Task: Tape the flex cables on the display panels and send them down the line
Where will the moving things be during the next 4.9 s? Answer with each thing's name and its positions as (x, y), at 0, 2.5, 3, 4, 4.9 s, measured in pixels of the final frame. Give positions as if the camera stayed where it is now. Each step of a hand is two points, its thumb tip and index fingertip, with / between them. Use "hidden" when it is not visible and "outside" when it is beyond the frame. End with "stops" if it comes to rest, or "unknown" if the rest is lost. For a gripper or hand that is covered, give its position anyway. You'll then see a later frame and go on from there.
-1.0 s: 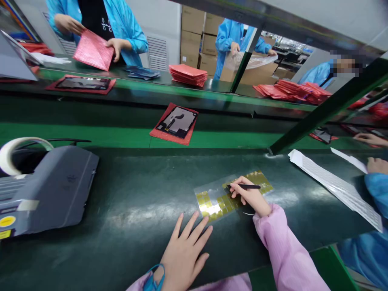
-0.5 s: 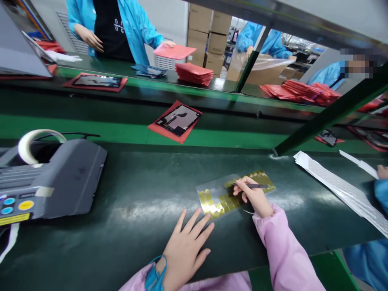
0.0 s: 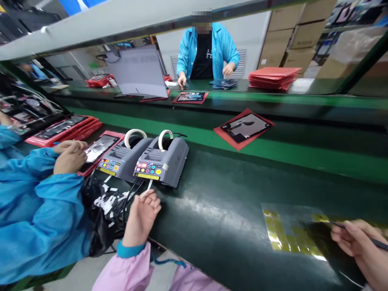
black tweezers: (364, 237) (279, 196) (275, 184) (275, 184) (315, 173)
white tape strip: (149, 186) (231, 162) (229, 166) (228, 166) hidden
left hand: (143, 194)/(158, 191) (230, 173)/(232, 169) (227, 174)/(228, 172) (227, 173)/(228, 171) unknown
right hand: (344, 222)/(343, 231) (264, 182)/(253, 176) (281, 177)/(272, 180) (281, 178)/(271, 185) (301, 164)/(302, 165)

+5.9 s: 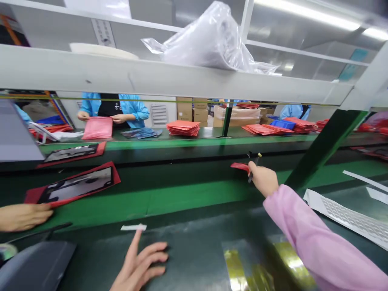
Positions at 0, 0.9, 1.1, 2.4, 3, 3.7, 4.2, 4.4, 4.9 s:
black tweezers: (253, 170) (219, 246) (228, 277) outside outside outside outside outside outside
small yellow tape piece: (259, 155) hidden hidden (202, 287) outside outside outside outside outside
display panel on red bubble bag: (244, 167) outside outside outside outside stops
white tape strip: (133, 228) (86, 261) outside outside outside outside outside outside outside
left hand: (147, 252)/(138, 228) outside/(122, 241) outside/(117, 277) outside outside outside outside outside outside
right hand: (253, 173)/(249, 169) (190, 254)/(215, 234) (199, 288)/(222, 270) outside outside outside outside outside outside

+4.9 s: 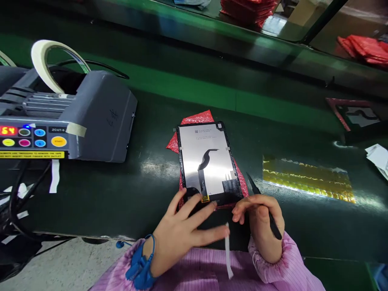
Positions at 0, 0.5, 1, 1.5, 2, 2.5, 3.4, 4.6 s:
black tweezers: (264, 207) (290, 205) (252, 173) (212, 160) (210, 156) (209, 150) (240, 145) (254, 132)
display panel on red bubble bag: (207, 162) (207, 162) (207, 162) (207, 162) (207, 162) (207, 162) (212, 149) (191, 63)
display panel on red bubble bag: (358, 116) (358, 116) (358, 116) (358, 116) (358, 116) (358, 116) (358, 116) (256, 100)
white tape strip: (228, 251) (253, 208) (217, 179) (196, 161) (193, 162) (195, 157) (195, 145) hidden
left hand: (201, 224)/(229, 232) (195, 215)/(219, 205) (187, 180)/(199, 170) (183, 174)/(191, 157) (181, 176)/(189, 167) (182, 179)/(194, 174) (192, 174)/(193, 148) (193, 129)/(199, 126)
right hand: (262, 210)/(251, 205) (245, 210)/(277, 211) (223, 181)/(247, 181) (190, 169)/(208, 165) (191, 163)/(207, 161) (188, 159)/(207, 157) (222, 148)/(237, 144) (259, 130)/(255, 120)

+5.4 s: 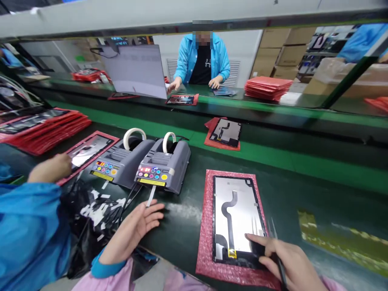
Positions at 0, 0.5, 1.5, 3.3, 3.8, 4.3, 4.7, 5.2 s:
black tweezers: (280, 267) (291, 250) hidden hidden hidden hidden hidden hidden
sheet of yellow tape pieces: (346, 242) (346, 242) outside hidden hidden outside stops
display panel on red bubble bag: (235, 220) (250, 202) stops
white tape strip: (151, 196) (168, 204) (232, 225) hidden (238, 185) (239, 182) (241, 179) (239, 197)
left hand: (151, 204)/(159, 201) (167, 219)/(169, 215) (230, 247)/(238, 218) unknown
right hand: (262, 254)/(270, 264) (276, 244)/(269, 243) outside unknown

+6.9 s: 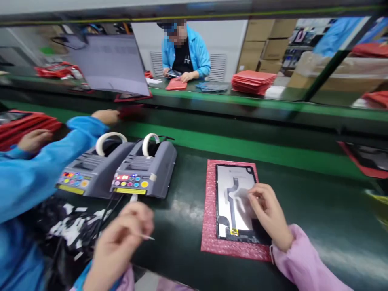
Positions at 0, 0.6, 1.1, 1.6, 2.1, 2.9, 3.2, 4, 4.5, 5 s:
display panel on red bubble bag: (236, 205) (236, 205) (236, 205) (236, 205) (243, 185) (206, 128) stops
display panel on red bubble bag: (370, 158) (370, 158) (370, 158) (370, 158) (370, 158) (370, 158) (334, 130) (250, 172) (248, 204) (233, 210)
white tape strip: (144, 236) (244, 178) (234, 180) (236, 181) hidden hidden hidden hidden hidden hidden
left hand: (147, 224)/(141, 235) (234, 194)/(237, 184) (231, 194)/(237, 186) (233, 197)/(239, 187) (225, 173)/(229, 165) (209, 161)/(210, 157) (211, 160)/(212, 159) (222, 182)/(227, 183) (216, 221)/(216, 205) (123, 211)/(127, 204)
right hand: (253, 197)/(249, 196) (252, 178)/(252, 182) (237, 176)/(239, 183) (249, 179)/(256, 177) (254, 180)/(253, 183) (272, 136)/(272, 129) (305, 152)/(299, 149) (252, 194)/(249, 191) (253, 198)/(253, 182) (256, 198)/(255, 191)

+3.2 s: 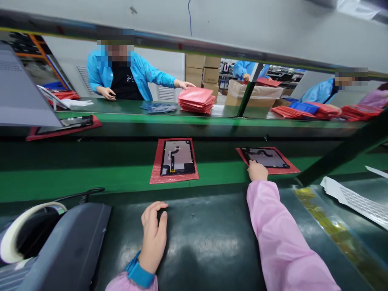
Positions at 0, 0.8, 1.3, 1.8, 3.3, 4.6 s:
display panel on red bubble bag: (267, 158) (202, 237) (207, 290) (202, 278) (196, 270) (196, 270)
white tape strip: outside outside outside outside (189, 275) (156, 229)
left hand: (164, 211)/(165, 207) (182, 241)/(190, 235) outside outside outside (167, 254)/(154, 226)
right hand: (252, 167)/(247, 164) (219, 243)/(215, 237) (221, 252)/(217, 220) (225, 243)/(222, 229) (185, 282)/(186, 270) (180, 256)/(183, 246)

